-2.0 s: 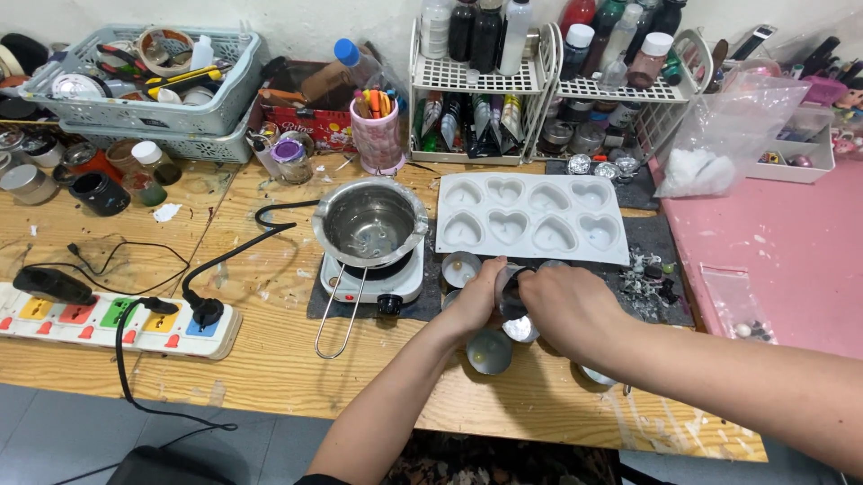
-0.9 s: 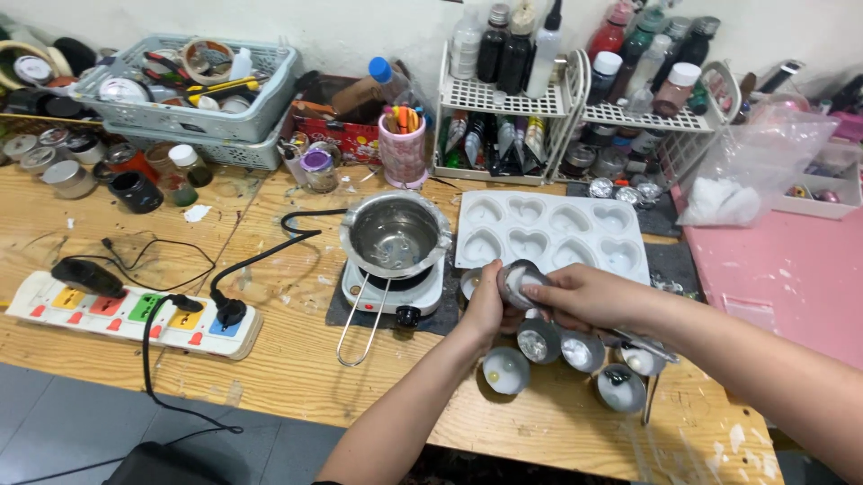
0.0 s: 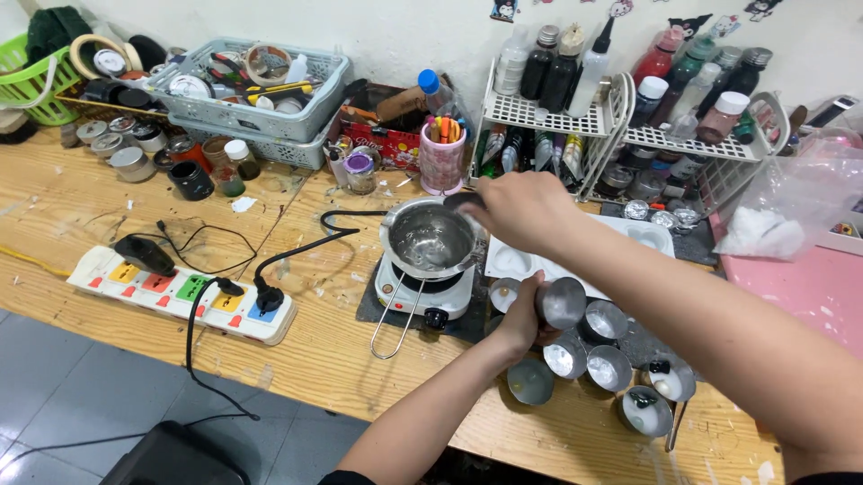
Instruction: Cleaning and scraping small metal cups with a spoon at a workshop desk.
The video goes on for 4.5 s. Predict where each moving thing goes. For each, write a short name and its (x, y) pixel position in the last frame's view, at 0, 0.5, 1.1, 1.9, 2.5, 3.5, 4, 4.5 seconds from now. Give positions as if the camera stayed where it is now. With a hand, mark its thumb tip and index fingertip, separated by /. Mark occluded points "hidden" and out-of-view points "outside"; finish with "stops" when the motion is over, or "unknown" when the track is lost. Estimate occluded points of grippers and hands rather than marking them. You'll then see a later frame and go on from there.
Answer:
metal spoon: (462, 203) (585, 298) (575, 318) (579, 311) (589, 306) (479, 215) (476, 208) (596, 273)
small metal cup: (561, 302) (563, 306) (569, 323) (568, 320) (569, 316) (581, 316) (579, 315) (567, 305)
left hand: (537, 270)/(550, 310) (535, 274)/(570, 284) (557, 288)/(583, 307) (553, 282)/(586, 301) (553, 279)/(583, 308) (566, 285)/(590, 295) (564, 282)/(582, 307) (541, 275)/(576, 279)
right hand: (465, 212)/(490, 199) (620, 310)/(627, 298) (613, 314)/(615, 310) (601, 318)/(620, 322) (617, 322)/(640, 315) (447, 240)/(504, 225) (470, 233)/(476, 213) (620, 278)/(617, 266)

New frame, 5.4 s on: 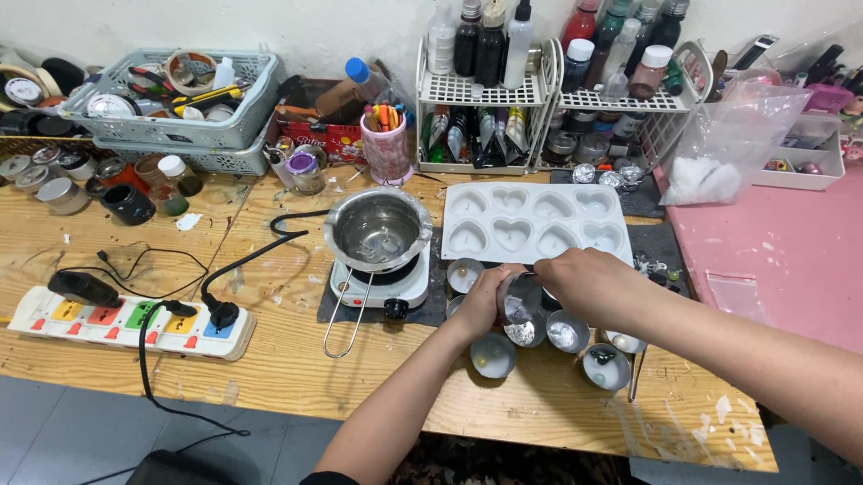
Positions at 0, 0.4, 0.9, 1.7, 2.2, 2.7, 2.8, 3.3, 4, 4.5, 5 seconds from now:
metal spoon: (525, 276) (528, 277) (532, 257) (558, 266) (503, 278) (519, 271) (520, 271) (526, 271) (516, 286) (514, 292) (535, 288)
small metal cup: (519, 298) (523, 293) (522, 263) (507, 280) (499, 279) (510, 286) (512, 286) (515, 289) (513, 297) (515, 305) (515, 298)
left hand: (504, 266)/(535, 279) (504, 264)/(534, 273) (505, 260)/(514, 240) (476, 249)/(520, 263) (472, 254)/(510, 266) (491, 254)/(509, 285) (492, 254)/(510, 287) (500, 258)/(505, 297) (500, 261)/(511, 289) (509, 268)/(517, 306) (507, 261)/(520, 302)
right hand: (555, 288)/(551, 283) (541, 279)/(555, 285) (548, 266)/(559, 273) (581, 280)/(574, 278) (547, 277)/(546, 262) (552, 269)/(539, 260) (546, 268)/(545, 265) (538, 278)/(552, 283) (547, 288)/(551, 287) (553, 286)/(551, 280) (562, 294)/(555, 275)

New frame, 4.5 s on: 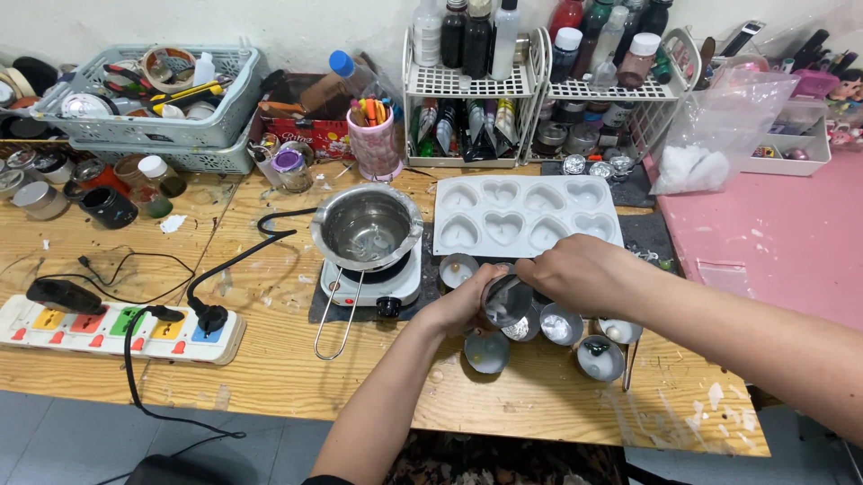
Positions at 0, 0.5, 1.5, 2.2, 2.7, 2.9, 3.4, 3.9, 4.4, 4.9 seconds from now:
metal spoon: (504, 287) (525, 283) (525, 321) (542, 208) (384, 207) (409, 185) (575, 256) (502, 259) (493, 274) (493, 271)
small metal cup: (506, 300) (506, 293) (503, 298) (504, 289) (500, 288) (501, 278) (497, 281) (495, 272) (489, 277) (489, 278)
left hand: (499, 263)/(508, 301) (497, 256)/(511, 297) (495, 265)/(506, 302) (490, 262)/(486, 304) (479, 251)/(488, 300) (477, 252)/(494, 295) (463, 260)/(508, 266) (460, 257)/(499, 258) (466, 253)/(503, 263) (472, 248)/(489, 291)
right hand: (543, 280)/(541, 274) (552, 288)/(544, 269) (549, 320)/(525, 292) (520, 233)/(515, 224) (371, 222)/(370, 214) (413, 211)/(414, 204) (590, 288)/(592, 275) (544, 277)/(541, 256) (532, 280)/(527, 269) (549, 268)/(545, 262)

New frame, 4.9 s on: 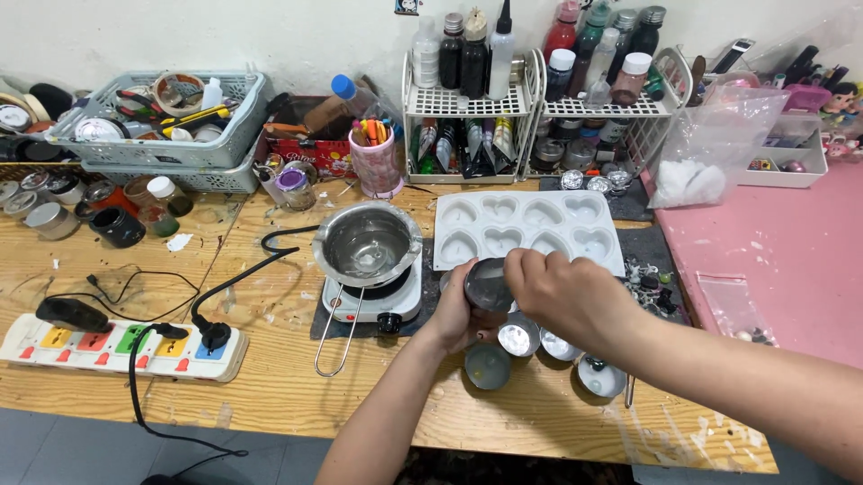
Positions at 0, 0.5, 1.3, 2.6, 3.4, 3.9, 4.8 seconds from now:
metal spoon: (491, 280) (487, 280) (500, 288) (507, 287) (490, 274) (386, 215) (456, 218)
small metal cup: (488, 287) (486, 284) (491, 286) (497, 285) (484, 269) (487, 271) (483, 284)
left hand: (471, 258)/(488, 300) (470, 260)/(486, 305) (476, 259)/(493, 305) (469, 265)/(498, 259) (445, 267)/(470, 246) (447, 260)/(475, 247) (454, 257)/(494, 258)
right hand: (545, 276)/(541, 270) (529, 293)/(530, 283) (546, 290)/(529, 268) (522, 299)/(530, 306) (496, 280)/(507, 310) (409, 216)/(417, 207) (475, 223)/(476, 226)

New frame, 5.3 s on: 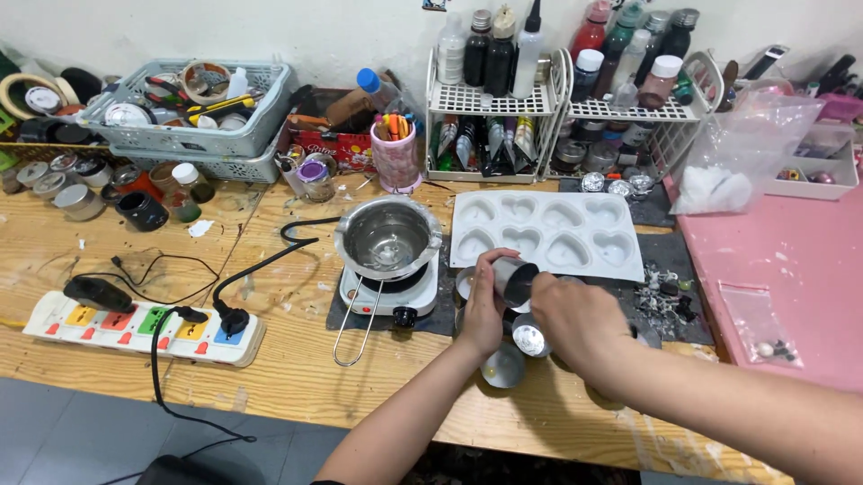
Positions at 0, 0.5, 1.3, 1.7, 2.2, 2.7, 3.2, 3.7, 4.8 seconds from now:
metal spoon: (523, 283) (526, 285) (445, 214) (419, 213) (541, 246) (627, 273) (627, 279) (624, 286) (605, 299)
small metal cup: (514, 280) (518, 282) (508, 279) (508, 281) (520, 282) (529, 294) (535, 290) (535, 298) hidden
small metal cup: (502, 366) (502, 366) (502, 366) (502, 366) (502, 366) (502, 366) (502, 366) (504, 367) (557, 283)
small yellow bead: (491, 370) (491, 370) (491, 370) (491, 370) (491, 370) (491, 370) (491, 370) (493, 373) (542, 286)
left hand: (479, 263)/(512, 255) (488, 268)/(514, 258) (471, 265)/(494, 245) (471, 266)/(492, 245) (486, 260)/(523, 255) (539, 289)/(541, 279) (535, 303)/(533, 297) (531, 408)/(493, 342) (580, 312)/(572, 257)
right hand: (554, 301)/(559, 302) (519, 291)/(540, 322) (436, 229)/(491, 242) (408, 242)/(469, 229) (538, 277)/(547, 258) (632, 293)/(639, 289) (632, 291)/(635, 288) (627, 302)/(633, 296) (610, 306)/(615, 286)

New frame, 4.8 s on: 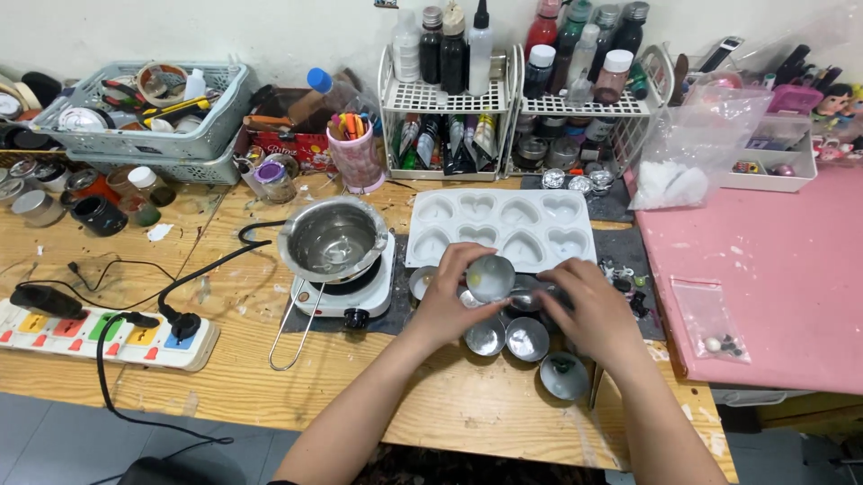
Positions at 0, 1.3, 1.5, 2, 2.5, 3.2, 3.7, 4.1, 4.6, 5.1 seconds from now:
metal spoon: (529, 292) (551, 306) (551, 306) (551, 306) (551, 306) (551, 306) (548, 301) (531, 289) (556, 249) (485, 284)
small metal cup: (489, 278) (492, 289) (495, 293) (494, 296) (494, 299) (489, 286) (486, 288) (488, 284) (481, 278) (481, 289)
small yellow bead: (477, 280) (477, 291) (481, 292) hidden hidden (587, 264) hidden hidden hidden hidden
left hand: (504, 306)/(493, 252) (507, 314)/(492, 260) (503, 320)/(499, 266) (502, 326)/(502, 271) (504, 328)/(499, 271) (502, 313)/(488, 258) (510, 309)/(488, 260) (510, 308)/(485, 257) (461, 268)/(481, 245) (449, 264)/(480, 267)
right hand: (535, 299)/(540, 279) (620, 265)/(629, 250) (647, 291)/(644, 277) (503, 315)/(499, 298) (496, 312)/(493, 295) (579, 270)/(586, 248) (557, 296)/(569, 280) (537, 303)/(542, 285) (562, 269)/(562, 262) (516, 301)/(517, 295)

